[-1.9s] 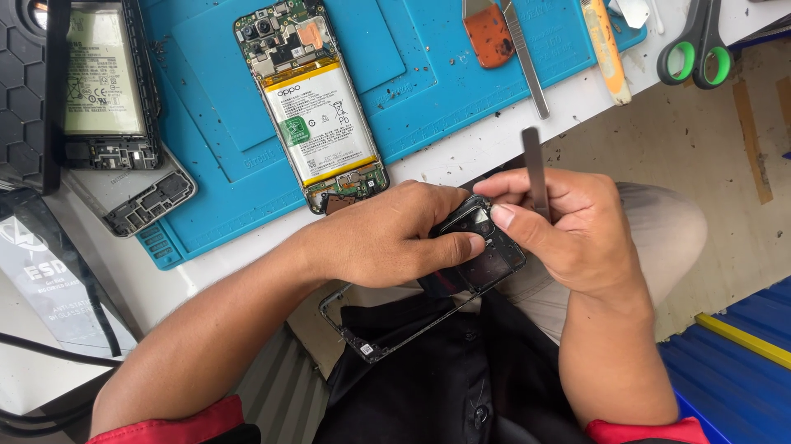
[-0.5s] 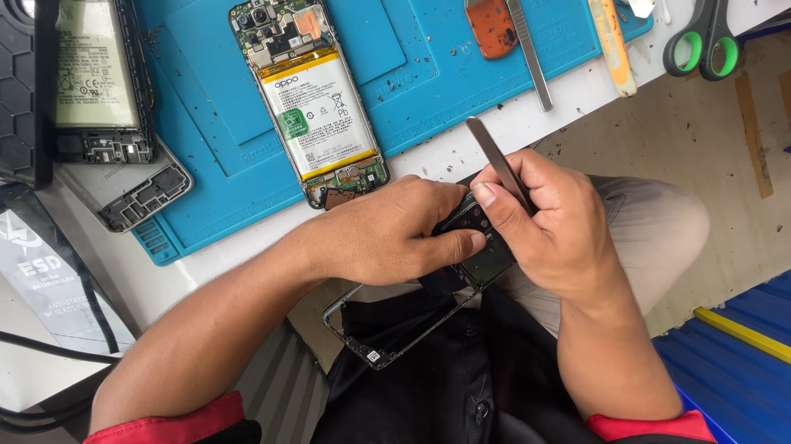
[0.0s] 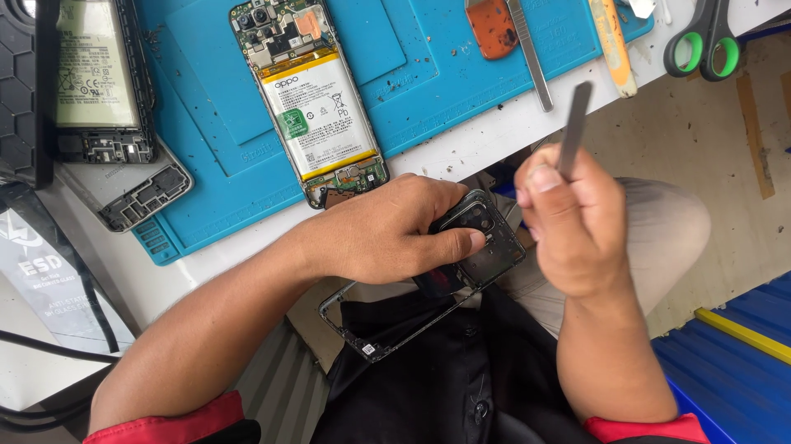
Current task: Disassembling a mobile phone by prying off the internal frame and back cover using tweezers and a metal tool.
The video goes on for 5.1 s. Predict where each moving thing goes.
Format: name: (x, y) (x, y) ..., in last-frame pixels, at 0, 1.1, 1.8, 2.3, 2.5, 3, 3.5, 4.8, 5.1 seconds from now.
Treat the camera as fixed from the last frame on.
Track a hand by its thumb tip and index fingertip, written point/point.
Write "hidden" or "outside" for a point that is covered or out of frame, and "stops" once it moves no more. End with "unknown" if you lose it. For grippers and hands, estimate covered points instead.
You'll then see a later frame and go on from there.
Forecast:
black phone internal frame: (433, 280) (437, 273) (437, 243) (435, 242) (436, 240) (437, 248) (437, 243) (437, 260) (436, 251)
silver tweezers: (571, 138) (577, 188) (692, 223) (669, 261) (645, 289) (618, 293) (632, 297) (593, 280) (617, 300)
left hand: (482, 241)/(435, 245) (481, 237)/(461, 246) (475, 192)/(458, 209) (474, 191)/(463, 205) (474, 188)/(465, 203) (479, 202)/(470, 207) (475, 189)/(471, 203) (481, 222)/(472, 225) (478, 206)/(484, 213)
right hand: (538, 174)/(524, 202) (542, 216)/(524, 207) (628, 227)/(659, 211) (583, 236)/(612, 235) (569, 238)/(597, 244) (549, 239)/(576, 247) (566, 247)/(597, 253) (528, 237)/(556, 243) (553, 254)/(580, 265)

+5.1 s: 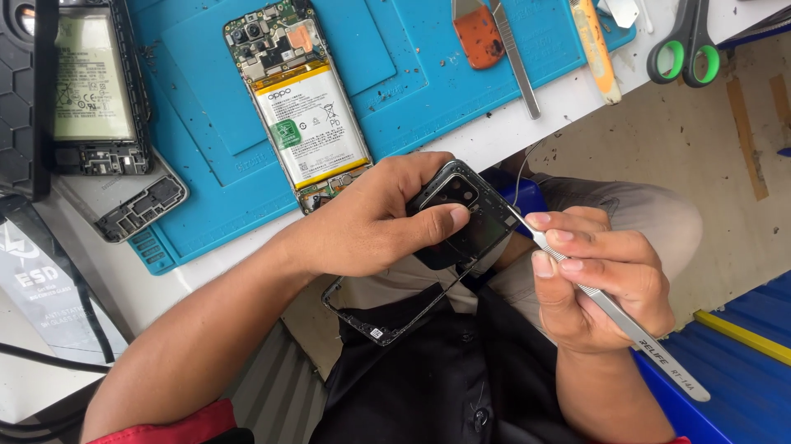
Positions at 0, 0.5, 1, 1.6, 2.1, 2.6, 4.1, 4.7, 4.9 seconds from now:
silver tweezers: (606, 302) (602, 307) (608, 301) (584, 281) (604, 281) (605, 286) (578, 271) (589, 286) (576, 281)
left hand: (467, 211)/(474, 218) (463, 208)/(452, 214) (467, 210)/(461, 220) (465, 217)/(446, 226) (465, 203)/(457, 211) (465, 202)/(461, 207) (468, 215)/(460, 218) (465, 208)/(457, 213) (467, 219)/(467, 222)
right hand: (543, 258)/(569, 268) (545, 261)/(566, 280) (548, 260)/(564, 272) (526, 243)/(540, 249) (542, 238)/(554, 247) (540, 237)/(562, 250) (515, 225)/(542, 242) (529, 232)/(554, 254) (518, 232)/(542, 250)

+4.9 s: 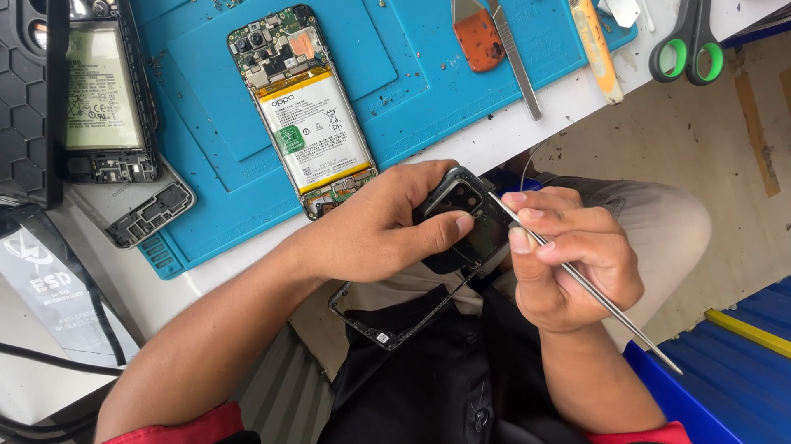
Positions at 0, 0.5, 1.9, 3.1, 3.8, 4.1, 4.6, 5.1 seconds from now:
black phone internal frame: (431, 261) (434, 273) (434, 153) (398, 114) (402, 118) (402, 116) (403, 117) (409, 120)
silver tweezers: (582, 281) (636, 246) (588, 285) (576, 293) (585, 281) (588, 280) (570, 287) (587, 278)
left hand: (472, 220)/(472, 223) (477, 244)/(450, 248) (477, 208)/(467, 228) (460, 177)/(465, 188) (470, 182)/(480, 175) (469, 183)/(480, 165) (473, 182)/(461, 194) (475, 189)/(464, 197)
right hand: (523, 233)/(547, 250) (573, 210)/(603, 195) (539, 230)/(527, 204) (529, 245)/(560, 242) (536, 233)/(566, 230) (538, 233)/(568, 237) (525, 224)/(547, 229) (532, 223)/(562, 216)

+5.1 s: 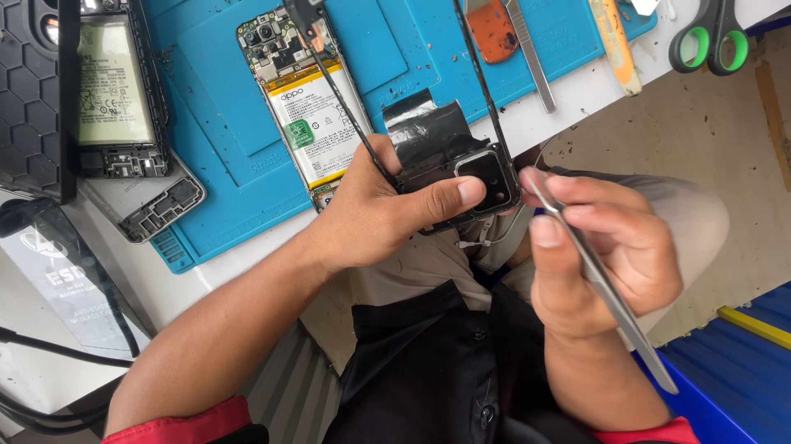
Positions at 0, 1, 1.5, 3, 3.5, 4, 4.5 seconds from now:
black phone internal frame: (417, 116) (411, 116) (417, 121) (427, 129) (418, 121) stops
silver tweezers: (598, 276) (620, 284) (597, 278) (582, 275) (589, 288) (581, 281) (587, 282)
left hand: (484, 186)/(472, 194) (481, 182)/(422, 201) (479, 193)/(460, 206) (482, 203)/(461, 207) (478, 192)/(456, 199) (469, 207)/(404, 173) (482, 201)/(454, 210)
right hand: (542, 220)/(573, 214) (546, 230)/(578, 216) (530, 226)/(563, 222) (541, 236)/(565, 239) (547, 249)/(569, 250) (540, 244)/(564, 247) (549, 243)/(570, 243)

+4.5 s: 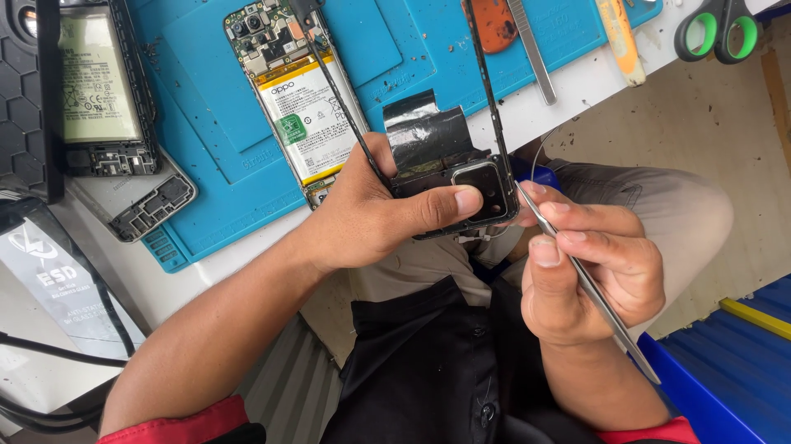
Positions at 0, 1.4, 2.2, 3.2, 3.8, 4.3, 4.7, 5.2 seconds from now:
black phone internal frame: (418, 117) (411, 118) (419, 124) (429, 135) (449, 152) (457, 131) (420, 148) (411, 138)
silver tweezers: (587, 281) (577, 279) (574, 278) (585, 285) (592, 269) (585, 263) (575, 263) (567, 255)
left hand: (479, 198)/(451, 208) (479, 190)/(466, 191) (479, 204)/(457, 210) (489, 227)/(488, 223) (491, 252)/(518, 202) (463, 187)/(476, 138) (367, 100)/(372, 152) (398, 137)/(399, 137)
right hand: (548, 241)/(569, 241) (536, 240)/(557, 237) (534, 240)/(557, 238) (542, 238)/(569, 241) (550, 219)/(580, 225) (537, 217)/(567, 223) (508, 230)/(531, 226) (503, 217)/(528, 212)

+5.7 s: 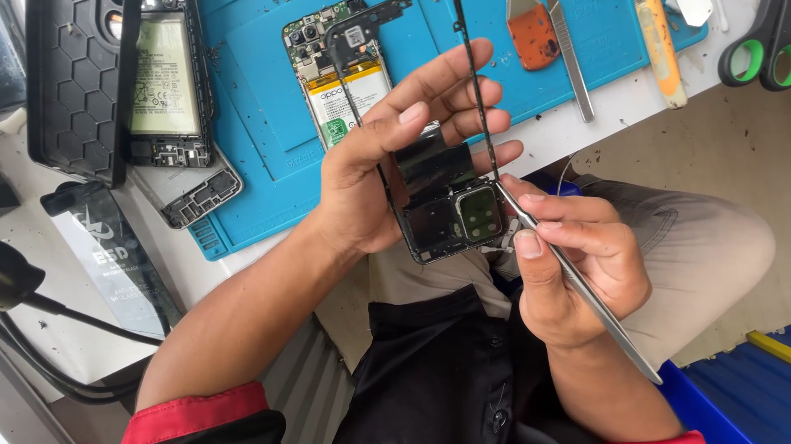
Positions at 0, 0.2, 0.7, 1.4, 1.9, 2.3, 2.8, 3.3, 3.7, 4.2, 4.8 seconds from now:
black phone internal frame: (428, 138) (424, 137) (431, 141) (431, 141) (437, 143) (448, 155) (455, 166) (444, 150) (446, 150) (449, 153) (461, 167)
silver tweezers: (576, 279) (574, 280) (560, 263) (563, 261) (566, 265) (559, 252) (561, 241) (591, 278) (578, 277) (621, 283) (630, 275)
left hand: (424, 119)/(484, 50) (424, 121)/(490, 54) (438, 134)/(494, 74) (436, 129)/(494, 72) (444, 131)/(498, 76) (462, 143)/(509, 96) (474, 158)/(523, 114) (453, 136)/(509, 96) (456, 138)/(510, 100) (458, 144)/(513, 105) (468, 159)/(526, 133)
right hand: (528, 236)/(547, 233) (524, 235)/(546, 235) (518, 218)/(540, 221) (520, 218)/(541, 220) (522, 221)/(542, 225) (518, 210)/(535, 213) (523, 191)/(538, 197) (542, 228)/(567, 235) (529, 230)/(552, 234) (582, 227)/(607, 225) (504, 208)/(517, 204)

